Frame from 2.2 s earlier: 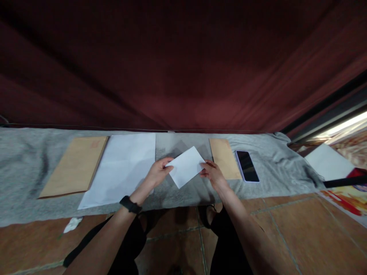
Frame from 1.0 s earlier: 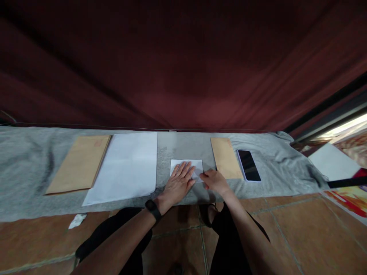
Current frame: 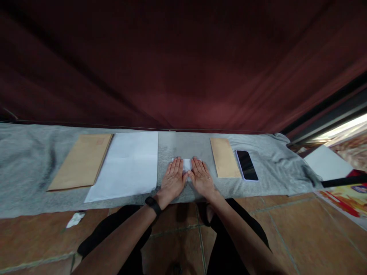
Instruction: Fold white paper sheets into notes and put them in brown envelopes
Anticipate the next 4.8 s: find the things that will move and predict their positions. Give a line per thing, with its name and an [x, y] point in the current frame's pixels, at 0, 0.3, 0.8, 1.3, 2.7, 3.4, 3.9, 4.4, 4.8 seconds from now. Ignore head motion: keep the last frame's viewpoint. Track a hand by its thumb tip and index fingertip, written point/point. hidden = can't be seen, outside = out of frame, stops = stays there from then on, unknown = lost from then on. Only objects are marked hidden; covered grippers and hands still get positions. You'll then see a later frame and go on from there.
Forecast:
left hand: [186, 174]/[182, 161] [183, 173]/[178, 161] [180, 174]/[175, 162] [170, 176]/[174, 163] [194, 186]/[188, 169] [192, 182]/[186, 165] [190, 180]/[184, 164] stops
right hand: [189, 173]/[192, 161] [193, 171]/[197, 159] [196, 174]/[199, 162] [198, 180]/[200, 168] [194, 174]/[196, 164] [197, 169]/[201, 159] [193, 175]/[192, 164] [202, 173]/[202, 165] [202, 170]/[202, 169]

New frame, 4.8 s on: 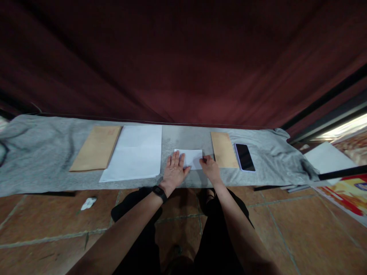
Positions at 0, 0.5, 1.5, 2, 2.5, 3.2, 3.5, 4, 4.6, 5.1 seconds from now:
folded white paper note: [189, 159] [196, 148] [189, 162] stops
left hand: [189, 168]/[183, 155] [189, 168]/[193, 153] [182, 160]/[182, 156] [181, 161]/[178, 148] [185, 163]/[187, 154] [184, 168]/[181, 156] [181, 169]/[178, 157] [187, 172]/[188, 161] [186, 175]/[181, 161] [187, 181]/[185, 166]
right hand: [201, 160]/[201, 160] [208, 154]/[207, 156] [203, 157]/[205, 151] [203, 160]/[204, 151] [191, 164]/[189, 155] [193, 165]/[196, 155] [197, 166]/[201, 156] [188, 169]/[188, 159] [195, 168]/[197, 157] [194, 169]/[195, 158]

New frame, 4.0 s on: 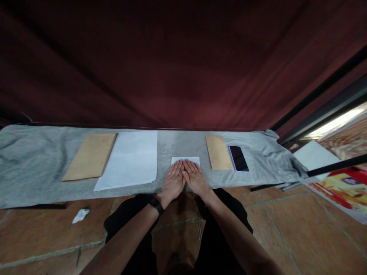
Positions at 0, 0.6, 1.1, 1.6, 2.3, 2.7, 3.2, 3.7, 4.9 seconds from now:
folded white paper note: [186, 166] [186, 166] [186, 166] [186, 166] [185, 166] [184, 166] [189, 150] [186, 164] [184, 166]
left hand: [184, 176]/[184, 165] [183, 179]/[177, 165] [184, 184]/[182, 170] [181, 188]/[177, 173] [190, 177]/[190, 168] [191, 176]/[194, 173] [182, 155]/[181, 159] [178, 168]/[174, 171] [186, 175]/[189, 163]
right hand: [185, 173]/[184, 163] [191, 171]/[193, 161] [190, 173]/[191, 161] [190, 176]/[191, 164] [201, 163]/[199, 159] [202, 160]/[198, 161] [206, 157]/[201, 157] [199, 163]/[198, 158] [184, 169]/[184, 160]

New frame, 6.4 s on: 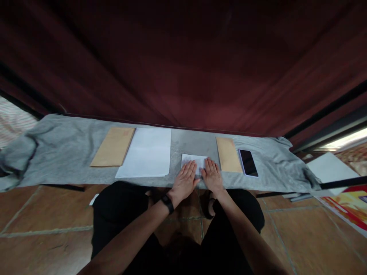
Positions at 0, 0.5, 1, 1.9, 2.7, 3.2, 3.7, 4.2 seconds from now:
folded white paper note: [194, 164] [194, 164] [194, 164] [195, 166] [198, 145] [197, 151] [195, 160] [195, 163]
left hand: [197, 180]/[196, 166] [201, 187]/[199, 172] [196, 176]/[190, 163] [188, 172]/[185, 162] [180, 160]/[181, 158] [184, 156]/[184, 154] [187, 175]/[190, 169] [189, 175]/[191, 168]
right hand: [203, 170]/[206, 160] [197, 170]/[195, 162] [200, 168]/[199, 158] [197, 165]/[198, 156] [205, 150]/[207, 152] [207, 151]/[205, 151] [206, 160]/[204, 152] [195, 165]/[194, 156]

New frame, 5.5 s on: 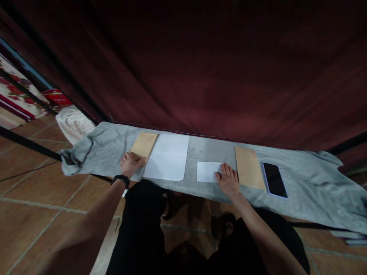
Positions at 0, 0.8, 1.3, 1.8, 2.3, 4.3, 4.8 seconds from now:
brown envelope: [142, 149] [126, 140] [186, 166] [188, 169] [191, 171] [196, 178] [189, 172]
left hand: [144, 158]/[129, 153] [136, 154]/[134, 156] [193, 177]/[187, 178] [200, 190]/[199, 188] [192, 185]/[193, 161] [187, 187]/[201, 170] [181, 180]/[193, 164]
right hand: [218, 174]/[222, 165] [215, 170]/[216, 162] [201, 173]/[198, 171] [204, 171]/[200, 168] [207, 171]/[203, 168] unknown

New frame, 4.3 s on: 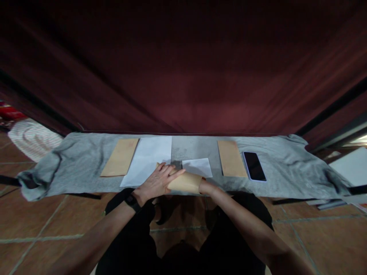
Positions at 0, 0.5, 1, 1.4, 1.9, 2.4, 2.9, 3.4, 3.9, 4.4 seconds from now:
brown envelope: [178, 179] [171, 174] [163, 170] [160, 169] [160, 168] [157, 165] stops
left hand: [172, 189]/[184, 170] [166, 183]/[175, 165] [162, 179]/[168, 159] [160, 180]/[163, 157] [160, 181]/[162, 157] [156, 178]/[161, 155] [155, 178]/[161, 155] [156, 178]/[162, 154] [188, 187]/[190, 168] [200, 183]/[200, 169]

